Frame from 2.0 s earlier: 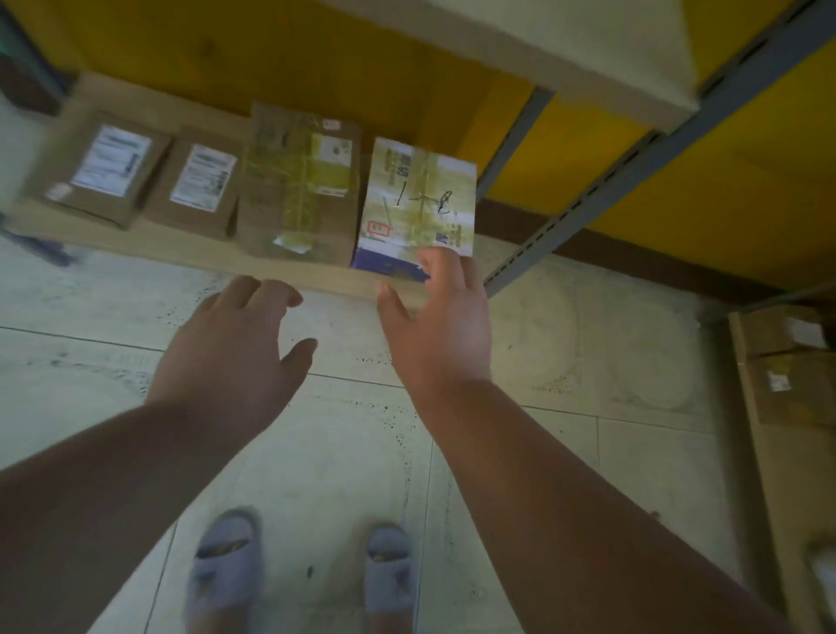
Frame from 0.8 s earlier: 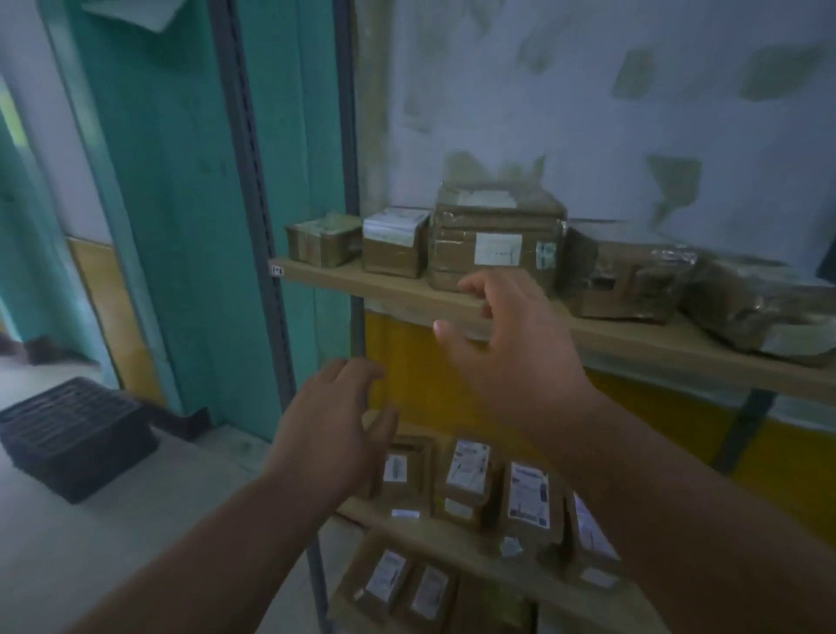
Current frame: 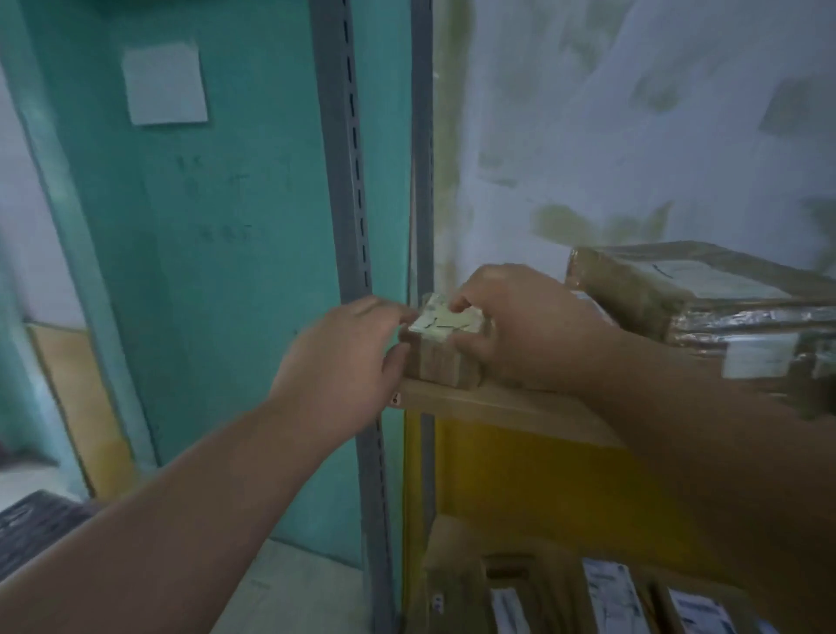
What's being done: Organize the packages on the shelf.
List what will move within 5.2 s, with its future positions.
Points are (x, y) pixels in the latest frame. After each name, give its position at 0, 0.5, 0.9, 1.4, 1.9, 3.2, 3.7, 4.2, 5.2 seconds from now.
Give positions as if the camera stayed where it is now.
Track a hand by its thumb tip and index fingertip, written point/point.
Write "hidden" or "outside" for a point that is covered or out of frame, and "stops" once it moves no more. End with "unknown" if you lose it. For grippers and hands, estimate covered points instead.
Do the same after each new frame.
small brown box with white label: (590, 309) (590, 309) (550, 334) (543, 342) (542, 346) (548, 357) stops
large taped brown box: (712, 314) (712, 314) (712, 314) (712, 314) (712, 314) (691, 338) (686, 340) (666, 374) (666, 374)
left hand: (401, 342)/(413, 310) (423, 336)/(435, 318) (535, 301)/(548, 278) (536, 321)/(543, 307) (533, 323)/(540, 308) (691, 287)/(643, 276) (681, 284)/(645, 272) outside outside
right hand: (442, 335)/(444, 310) (486, 349)/(493, 336) (571, 340)/(583, 307) (566, 334)/(569, 325) (562, 335)/(569, 328) (801, 322)/(816, 308) (802, 335)/(814, 303) outside outside

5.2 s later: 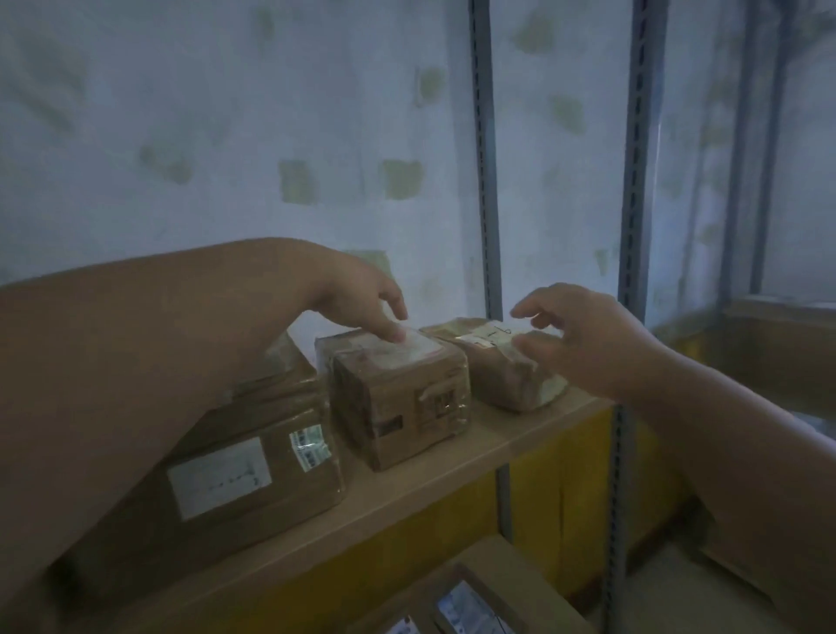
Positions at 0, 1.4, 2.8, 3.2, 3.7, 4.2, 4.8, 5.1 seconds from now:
medium taped brown box with printed side: (395, 392) (387, 412) (428, 383) (470, 378) (470, 378) hidden hidden hidden
crumpled tape-wrapped parcel: (503, 363) (533, 353) (553, 372) (553, 372) (553, 372) hidden hidden hidden
left hand: (410, 340)/(405, 321) (487, 351)/(478, 331) (396, 390)/(378, 356) (388, 410)/(361, 340) outside/(165, 600) outside outside outside
right hand: (513, 337)/(506, 314) (553, 362)/(543, 339) (455, 365)/(446, 350) (441, 366)/(425, 341) (235, 514)/(228, 429) outside outside outside

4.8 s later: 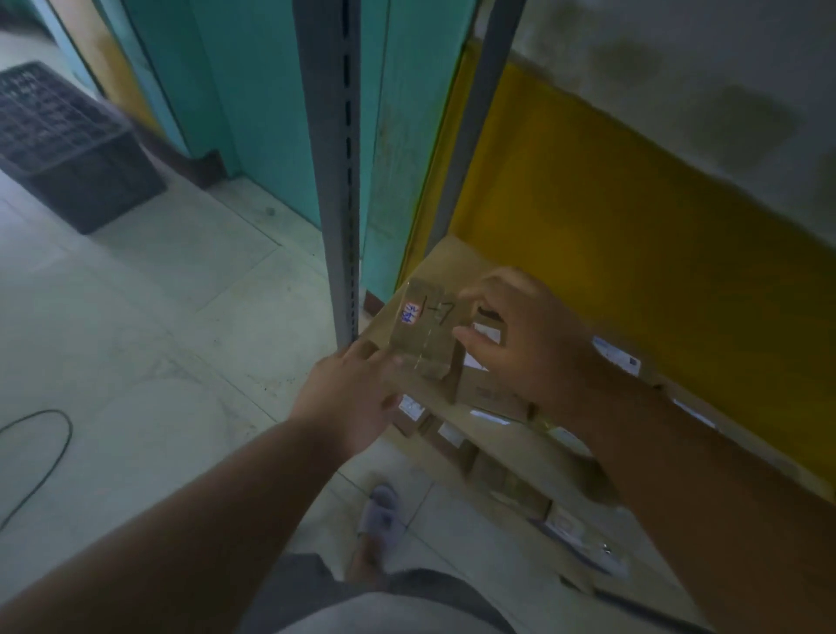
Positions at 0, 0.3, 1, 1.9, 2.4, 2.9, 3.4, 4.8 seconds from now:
flat brown box with black stripe: (494, 379) (494, 379) (494, 379) (500, 352) (492, 359) (491, 362) (493, 349) (493, 349)
left hand: (405, 390)/(405, 352) (421, 391)/(405, 348) (394, 375)/(385, 320) (472, 400)/(454, 380) (466, 424)/(449, 383) (460, 427)/(452, 383) (507, 410)/(504, 412) (529, 414)/(559, 399)
right hand: (454, 329)/(457, 300) (442, 326)/(442, 281) (419, 329)/(433, 291) (501, 340)/(503, 298) (494, 349)/(507, 308) (500, 346)/(515, 311) (606, 444)/(626, 418) (582, 469)/(598, 439)

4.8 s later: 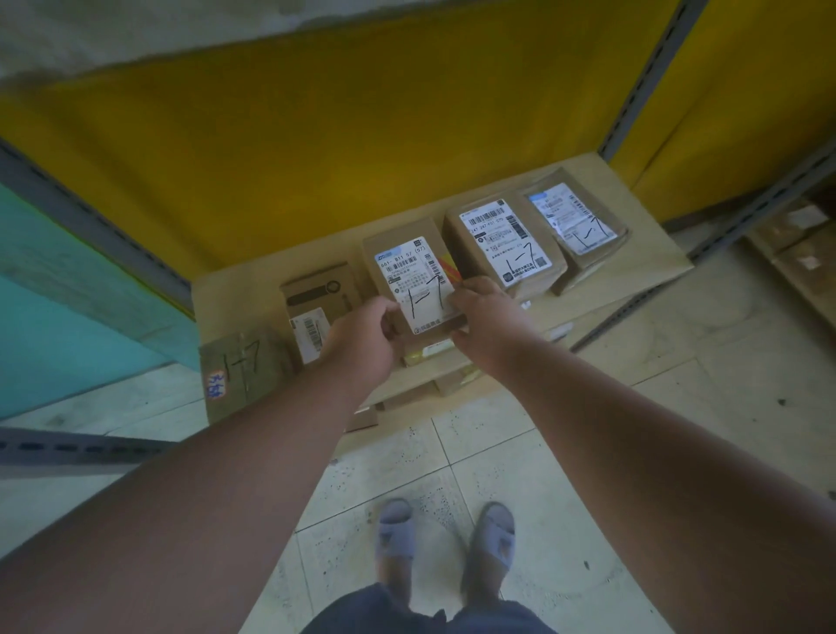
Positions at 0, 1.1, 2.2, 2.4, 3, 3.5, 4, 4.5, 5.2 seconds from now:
brown 1-7 box with orange marking: (415, 288) (442, 285) (442, 285) (442, 285) (442, 285) (442, 285) (442, 285) (442, 285) hidden
brown 1-7 box with QR code label: (504, 246) (515, 250) (543, 254) (543, 254) (543, 254) (543, 254) (543, 254) (543, 254) hidden
brown 1-7 box with blue-cornered label: (572, 222) (572, 222) (580, 220) (596, 224) (599, 229) (613, 218) (613, 218) (613, 218) hidden
left hand: (394, 339)/(399, 305) (497, 264)/(480, 220) (566, 229)/(542, 195) (577, 235)/(563, 194) (579, 234)/(564, 194) (623, 274)/(606, 227) (593, 365)/(563, 318) (491, 548)/(428, 505) (372, 513)/(348, 497)
right hand: (460, 331)/(450, 298) (538, 289)/(544, 255) (601, 257)/(606, 231) (616, 264)/(623, 238) (621, 266)/(624, 239) (679, 250)/(679, 217) (676, 267)/(660, 210) (541, 480)/(492, 405) (373, 472)/(363, 452)

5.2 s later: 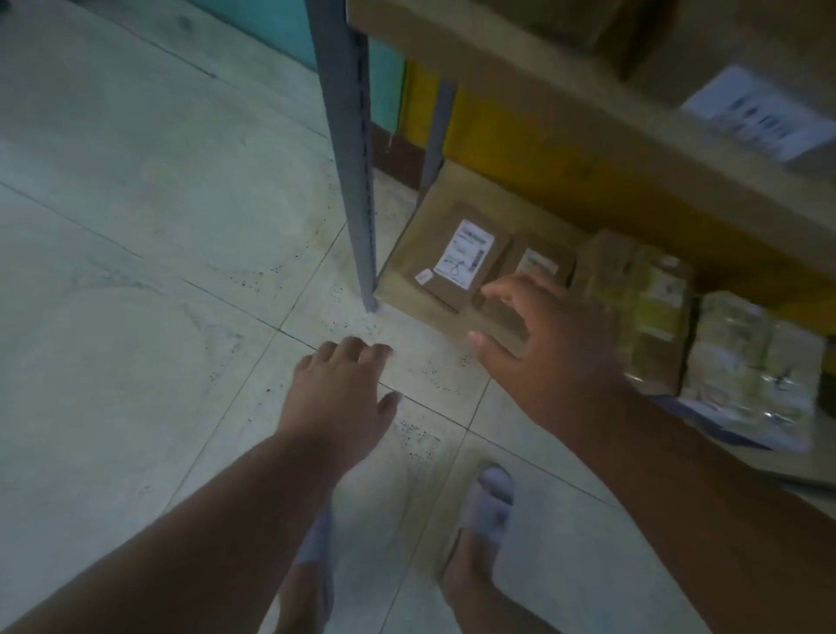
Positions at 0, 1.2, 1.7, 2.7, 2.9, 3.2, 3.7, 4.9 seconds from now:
flat 1-8 box with white label: (533, 272) (533, 272) (533, 272) (516, 292) stops
brown box with yellow tape: (636, 311) (636, 311) (636, 311) (636, 311) (636, 311) (636, 311) (636, 311) (613, 327)
left hand: (401, 386)/(388, 338) (420, 313)/(428, 290) (417, 313)/(428, 289) (467, 318)/(466, 316) (468, 318)/(474, 310) (470, 316)/(473, 309) (520, 329)/(519, 317) (567, 341)/(576, 311)
right hand: (473, 339)/(483, 300) (463, 278)/(466, 258) (471, 279)/(481, 259) (523, 328)/(521, 322) (526, 310)/(527, 297) (517, 299)/(525, 283) (588, 319)/(605, 300) (614, 373)/(633, 362)

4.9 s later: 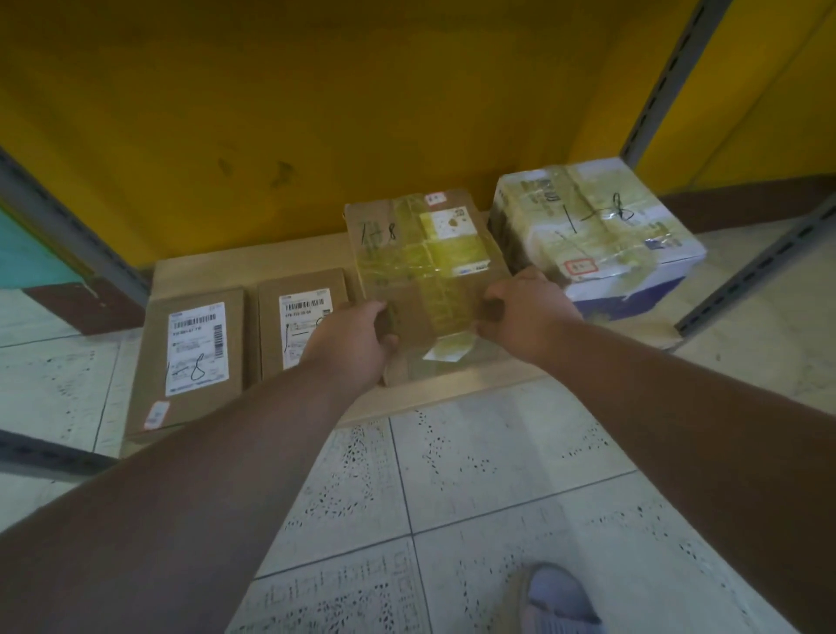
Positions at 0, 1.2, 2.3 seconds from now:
brown box with yellow tape: (428, 278) (463, 252) (463, 252)
white and blue taped box: (596, 235) (577, 245) (617, 240)
left hand: (394, 334)/(381, 296) (570, 284)/(565, 262) (516, 313)/(507, 280)
right hand: (473, 325)/(486, 298) (637, 258)/(654, 253) (601, 228)/(610, 195)

